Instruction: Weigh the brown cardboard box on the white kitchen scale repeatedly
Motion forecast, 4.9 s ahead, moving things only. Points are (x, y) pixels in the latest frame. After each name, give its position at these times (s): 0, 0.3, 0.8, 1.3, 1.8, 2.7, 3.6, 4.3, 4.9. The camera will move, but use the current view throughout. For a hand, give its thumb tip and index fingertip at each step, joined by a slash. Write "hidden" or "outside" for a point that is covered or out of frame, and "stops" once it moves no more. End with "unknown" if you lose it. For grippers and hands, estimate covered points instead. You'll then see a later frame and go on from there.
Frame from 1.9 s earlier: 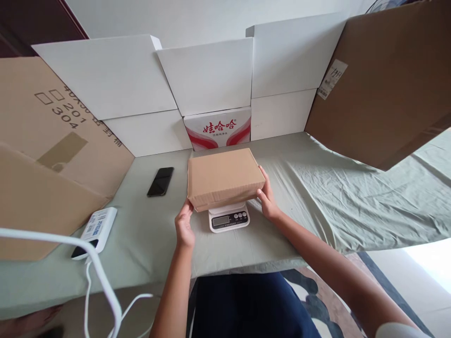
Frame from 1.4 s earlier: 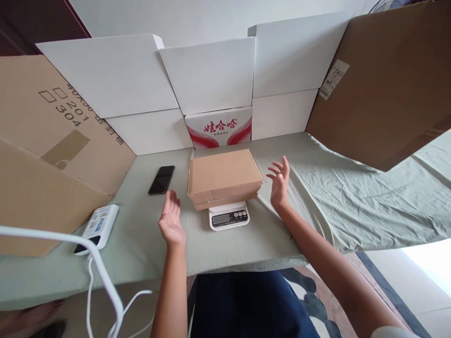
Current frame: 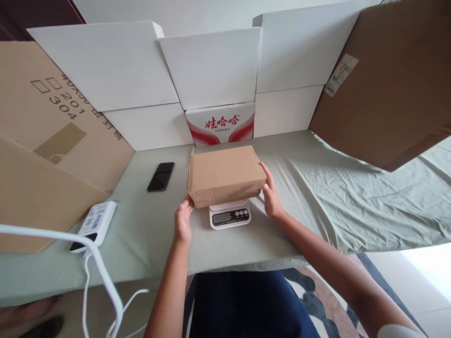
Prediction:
small brown cardboard box: (225, 176) (220, 147) (220, 155) (221, 155) (221, 155) (220, 155) (225, 173) (225, 179) (226, 179)
left hand: (180, 204)/(193, 193) (175, 170)/(186, 161) (190, 165)/(197, 162) (163, 170)/(170, 158) (173, 168)/(181, 158) (188, 168)/(193, 159) (187, 203)/(194, 189) (187, 207)/(192, 191) (178, 204)/(182, 188)
right hand: (264, 184)/(260, 164) (258, 155)/(255, 136) (245, 153)/(245, 143) (273, 148)/(273, 142) (263, 148)/(260, 144) (255, 149)/(249, 146) (257, 185)/(260, 163) (258, 187)/(259, 166) (268, 182)/(266, 163)

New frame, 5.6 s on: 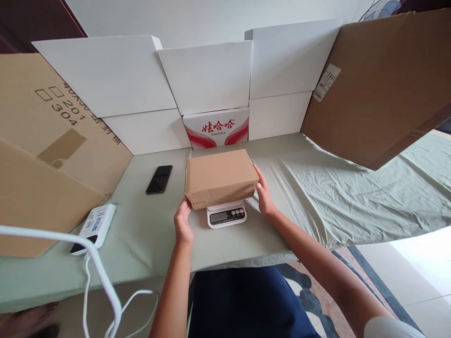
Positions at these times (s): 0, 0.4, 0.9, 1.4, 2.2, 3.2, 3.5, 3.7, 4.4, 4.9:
small brown cardboard box: (221, 178) (215, 153) (215, 156) (215, 156) (215, 156) (224, 178) stops
left hand: (182, 207)/(188, 194) (176, 176)/(185, 167) (179, 171)/(183, 161) (160, 174)/(161, 164) (166, 168)/(179, 161) (183, 211)/(188, 193) (183, 211)/(188, 193) (184, 210)/(189, 193) (174, 205)/(183, 195) (184, 204)/(188, 199)
right hand: (256, 183)/(253, 166) (250, 159)/(247, 143) (245, 152)/(246, 145) (267, 149)/(268, 145) (245, 153)/(241, 149) (252, 192)/(256, 168) (251, 191)/(255, 168) (251, 191)/(255, 169) (265, 178)/(261, 166) (261, 183)/(255, 169)

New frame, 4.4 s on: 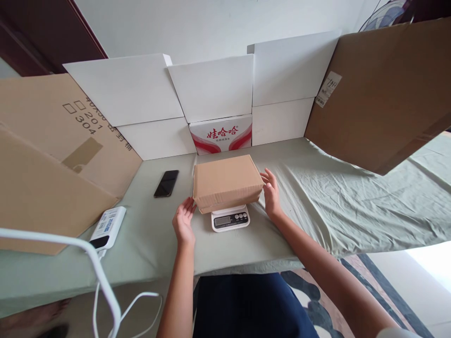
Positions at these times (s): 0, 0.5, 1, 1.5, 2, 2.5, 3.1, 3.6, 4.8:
small brown cardboard box: (228, 183) (228, 183) (227, 184) (226, 182) (219, 158) (221, 163) (221, 163) (221, 163) (225, 169)
left hand: (180, 208)/(188, 198) (189, 208)/(193, 202) (192, 209)/(195, 200) (193, 207)/(195, 196) (197, 174)/(198, 171) (179, 179)/(183, 176) (185, 178)/(189, 177) (191, 175)/(195, 175) (190, 193)/(194, 183)
right hand: (267, 183)/(264, 171) (263, 187)/(258, 173) (261, 189)/(256, 175) (258, 186)/(255, 173) (239, 161)/(241, 153) (266, 157)/(263, 155) (253, 161)/(251, 159) (248, 162)/(245, 161) (250, 181)/(252, 166)

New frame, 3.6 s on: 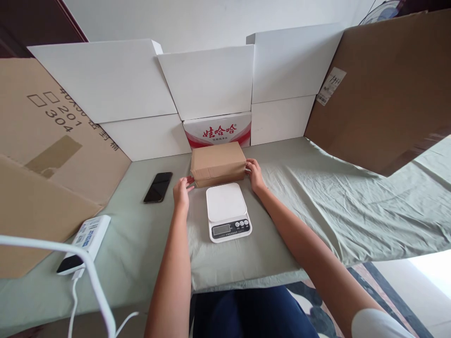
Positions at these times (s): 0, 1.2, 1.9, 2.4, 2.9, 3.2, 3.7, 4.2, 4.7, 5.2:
small brown cardboard box: (218, 164) (223, 171) (227, 186) (227, 186) (227, 186) (227, 186) (227, 186) (221, 155) (219, 164) (219, 164)
left hand: (185, 178)/(190, 178) (184, 200)/(188, 187) (188, 218)/(193, 203) (149, 228)/(158, 206) (161, 222)/(171, 202) (164, 220)/(173, 201) (175, 219)/(185, 203) (191, 181)/(193, 173) (183, 179)/(183, 174) (157, 182)/(156, 174)
right hand: (248, 164)/(244, 162) (252, 185)/(254, 168) (255, 199)/(256, 182) (303, 184)/(301, 176) (276, 186)/(268, 183) (272, 187)/(265, 185) (270, 189)/(261, 184) (250, 168)/(250, 154) (249, 164)/(251, 156) (262, 163)/(264, 158)

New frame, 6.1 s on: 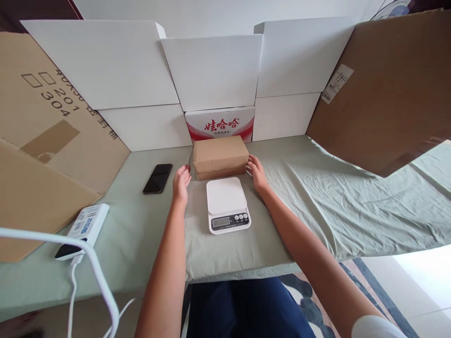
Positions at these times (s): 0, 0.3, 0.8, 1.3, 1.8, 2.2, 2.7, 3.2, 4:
small brown cardboard box: (221, 158) (221, 158) (220, 154) (225, 183) stops
left hand: (186, 170)/(187, 165) (191, 171)/(192, 166) (191, 172)/(192, 165) (189, 220)/(190, 203) (191, 219)/(189, 201) (192, 218)/(191, 199) (178, 220)/(176, 200) (177, 220)/(177, 200) (185, 217)/(188, 200)
right hand: (249, 162)/(246, 155) (249, 162)/(246, 156) (245, 166)/(245, 152) (259, 206)/(265, 181) (258, 205)/(264, 182) (259, 204)/(263, 182) (273, 196)/(275, 181) (272, 196)/(269, 185) (266, 198)/(262, 182)

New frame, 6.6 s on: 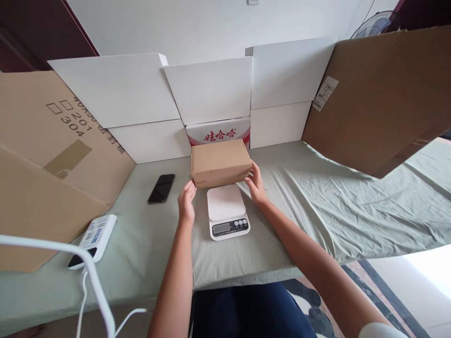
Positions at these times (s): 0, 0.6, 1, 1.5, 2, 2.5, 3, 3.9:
small brown cardboard box: (221, 163) (229, 190) (228, 189) (228, 189) (228, 189) (227, 188) (222, 171) (219, 166)
left hand: (191, 186)/(193, 179) (193, 227)/(193, 212) (193, 225)/(194, 211) (172, 229)/(171, 211) (178, 227)/(181, 211) (191, 223)/(195, 210) (189, 201)/(191, 192) (175, 188)/(177, 180)
right hand: (246, 177)/(249, 161) (261, 206)/(263, 187) (260, 206)/(262, 189) (275, 197)/(276, 184) (269, 197)/(264, 186) (263, 200)/(261, 183) (254, 183)/(257, 162) (256, 165)/(263, 155)

